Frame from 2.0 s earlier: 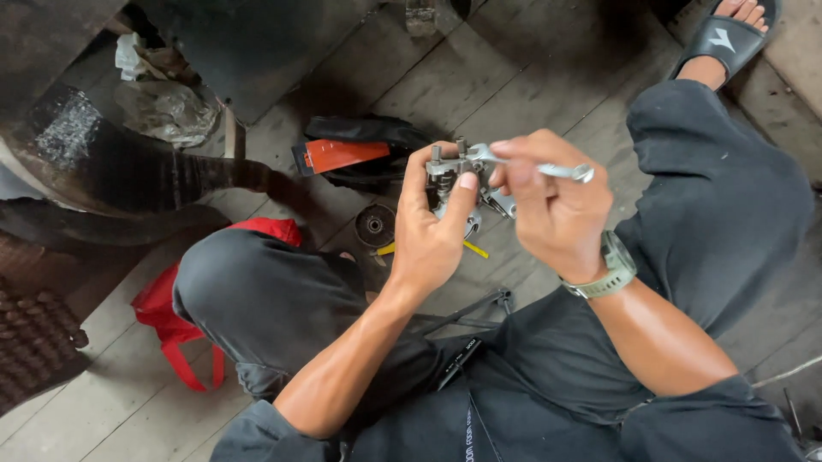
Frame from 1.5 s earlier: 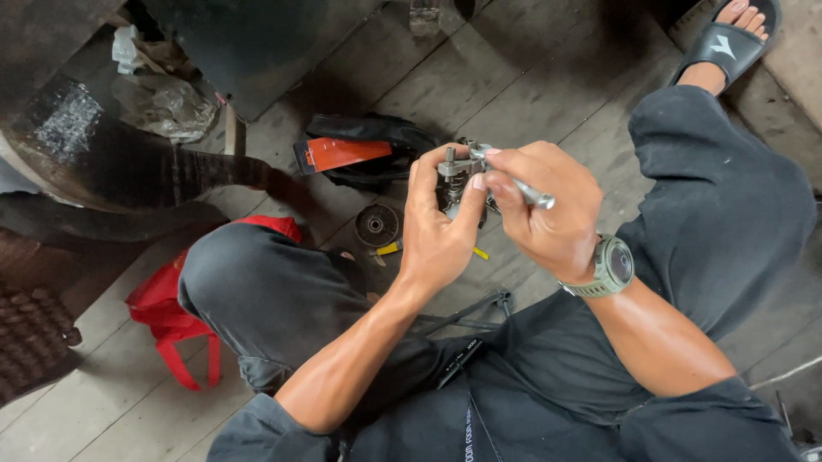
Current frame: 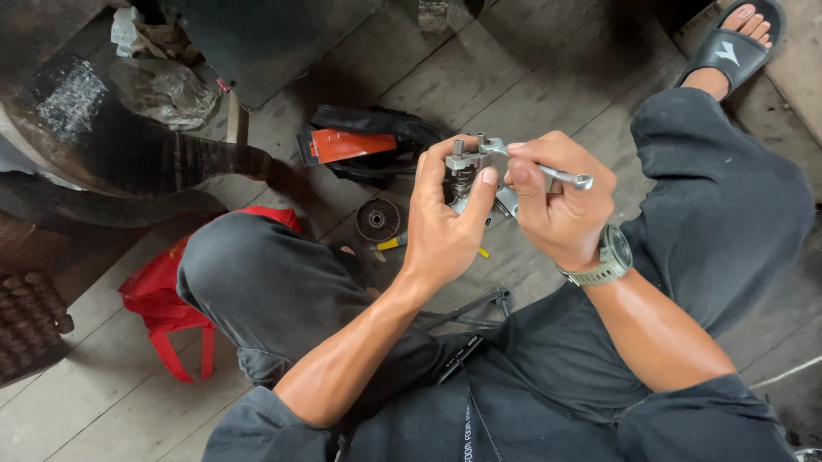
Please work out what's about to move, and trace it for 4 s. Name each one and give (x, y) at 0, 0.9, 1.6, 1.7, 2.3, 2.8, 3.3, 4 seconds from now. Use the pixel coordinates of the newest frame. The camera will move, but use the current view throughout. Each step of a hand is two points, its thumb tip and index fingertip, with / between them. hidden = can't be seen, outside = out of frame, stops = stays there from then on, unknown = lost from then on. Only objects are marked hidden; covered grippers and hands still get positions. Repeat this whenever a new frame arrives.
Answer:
small silver combination wrench: (536, 164) (559, 111) (515, 183) (514, 181) (547, 115) (527, 169) (533, 162) (538, 158)
right hand: (517, 159)/(514, 151) (566, 99)/(543, 109) (486, 172)/(489, 156) (487, 173)/(485, 154) (582, 91)/(541, 110) (518, 162)/(501, 160) (532, 158)/(504, 159) (527, 146)/(509, 149)

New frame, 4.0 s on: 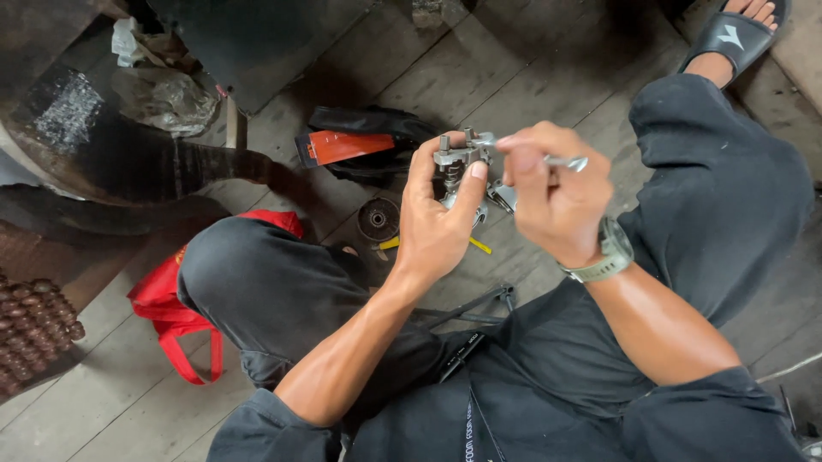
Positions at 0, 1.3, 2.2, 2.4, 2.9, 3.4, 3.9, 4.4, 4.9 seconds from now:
small silver combination wrench: (529, 153) (556, 104) (533, 123) (533, 109) (516, 167) (493, 184) (555, 106) (504, 175) (530, 137)
right hand: (517, 142)/(500, 144) (574, 84)/(541, 106) (549, 101)/(509, 118) (559, 80)/(523, 103) (500, 160)/(492, 151) (466, 177)/(471, 162) (568, 87)/(537, 102) (479, 173)/(478, 153) (528, 121)/(499, 132)

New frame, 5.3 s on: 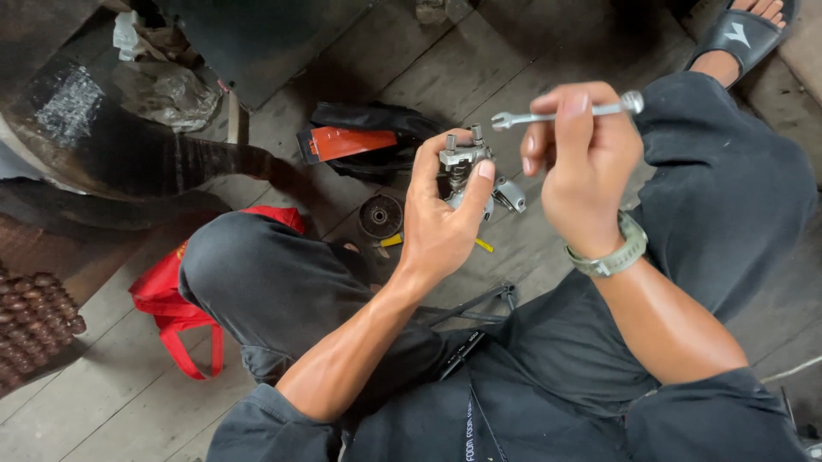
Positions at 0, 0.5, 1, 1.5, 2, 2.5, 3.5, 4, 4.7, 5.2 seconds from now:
small silver combination wrench: (566, 113) (513, 175) (515, 172) (560, 110) (520, 169) (498, 182) (564, 102) (518, 163) (538, 113) (536, 148)
right hand: (573, 98)/(544, 110) (485, 165)/(487, 149) (490, 160)/(481, 144) (562, 95)/(542, 108) (493, 158)/(494, 149) (470, 177)/(467, 147) (574, 92)/(546, 97) (501, 157)/(495, 144) (550, 93)/(517, 109) (520, 134)/(509, 135)

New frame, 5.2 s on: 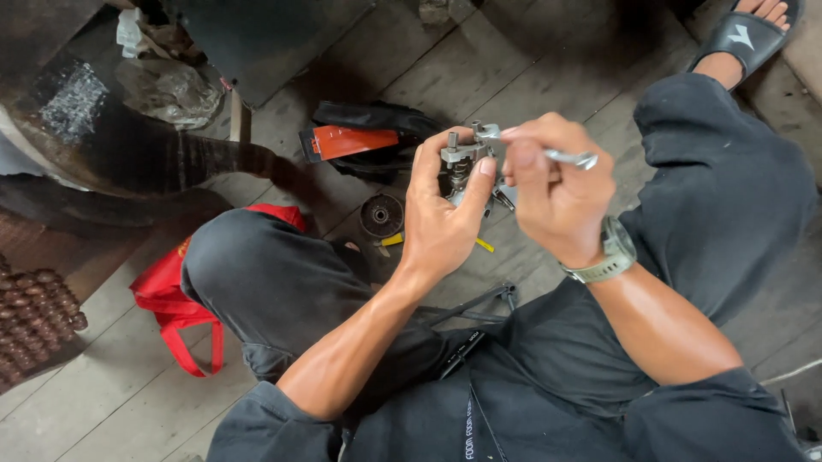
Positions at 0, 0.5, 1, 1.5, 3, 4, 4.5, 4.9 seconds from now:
small silver combination wrench: (534, 148) (493, 177) (550, 100) (510, 172) (498, 179) (542, 105) (511, 170) (541, 135)
right hand: (518, 134)/(507, 135) (465, 173)/(462, 152) (563, 81)/(534, 98) (484, 166)/(484, 149) (471, 173)/(470, 153) (555, 86)/(524, 106) (484, 162)/(482, 145) (522, 119)/(507, 126)

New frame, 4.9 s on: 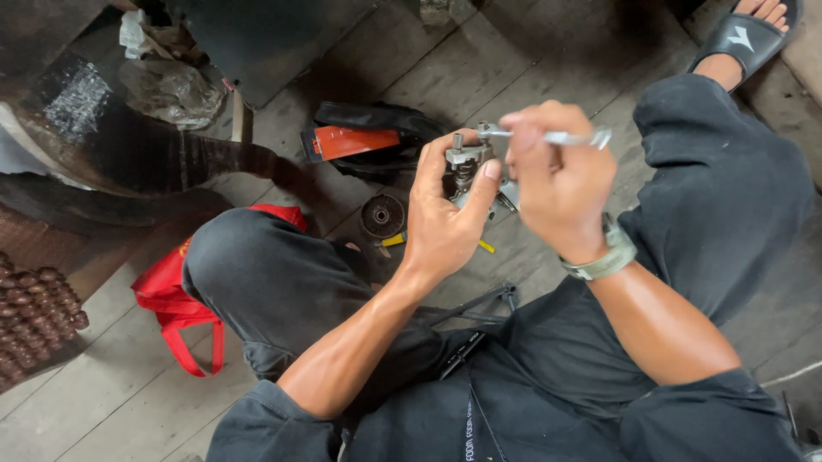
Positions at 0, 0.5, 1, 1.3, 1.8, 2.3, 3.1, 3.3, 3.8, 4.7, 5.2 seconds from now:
small silver combination wrench: (543, 135) (568, 113) (514, 174) (510, 171) (569, 116) (512, 176) (487, 180) (491, 185) (522, 166) (537, 110) (554, 118)
metal engine part with spring and studs: (469, 173) (471, 172) (464, 175) (462, 176) (470, 172) (462, 176) (461, 174) (463, 175) (470, 173) (489, 172) (487, 164)
left hand: (495, 168)/(481, 135) (492, 174)/(475, 137) (495, 168)/(481, 132) (490, 169)/(483, 132) (489, 173)/(475, 136) (492, 168)/(481, 133) (486, 167)/(478, 134) (492, 170)/(485, 134) (493, 167)/(482, 136) (504, 166)/(493, 135) (503, 156)/(494, 121)
right hand: (525, 118)/(509, 125) (560, 104)/(542, 109) (483, 165)/(487, 148) (480, 162)/(477, 141) (564, 104)/(542, 112) (478, 164)/(483, 145) (461, 181)/(457, 139) (467, 184)/(462, 138) (500, 156)/(485, 126) (546, 87)/(522, 110) (546, 107)/(534, 115)

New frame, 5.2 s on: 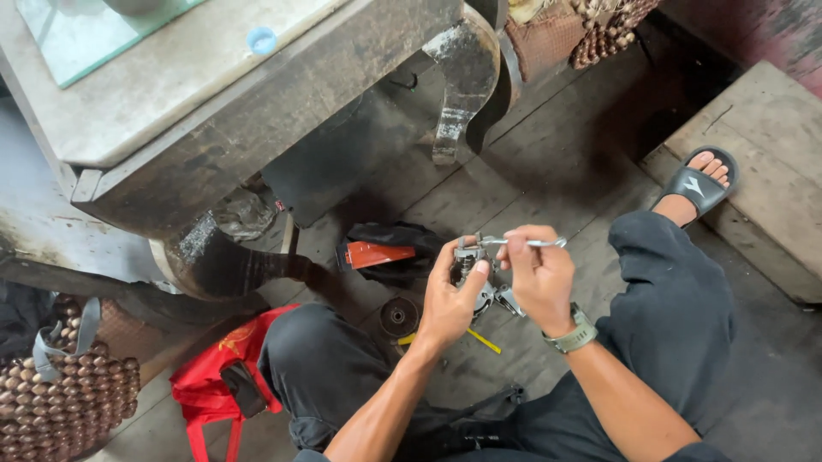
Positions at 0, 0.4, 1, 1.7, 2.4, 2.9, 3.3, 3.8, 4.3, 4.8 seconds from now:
small silver combination wrench: (521, 243) (511, 256) (514, 250) (516, 242) (518, 236) (527, 227) (515, 248) (498, 265) (512, 230) (526, 246)
right hand: (515, 235)/(507, 239) (499, 249)/(496, 246) (503, 242)/(495, 246) (507, 237)/(491, 242) (517, 225)/(498, 234) (531, 220)/(513, 222) (502, 244)/(497, 241) (484, 259)/(484, 250) (519, 218)/(499, 228) (520, 237)/(507, 239)

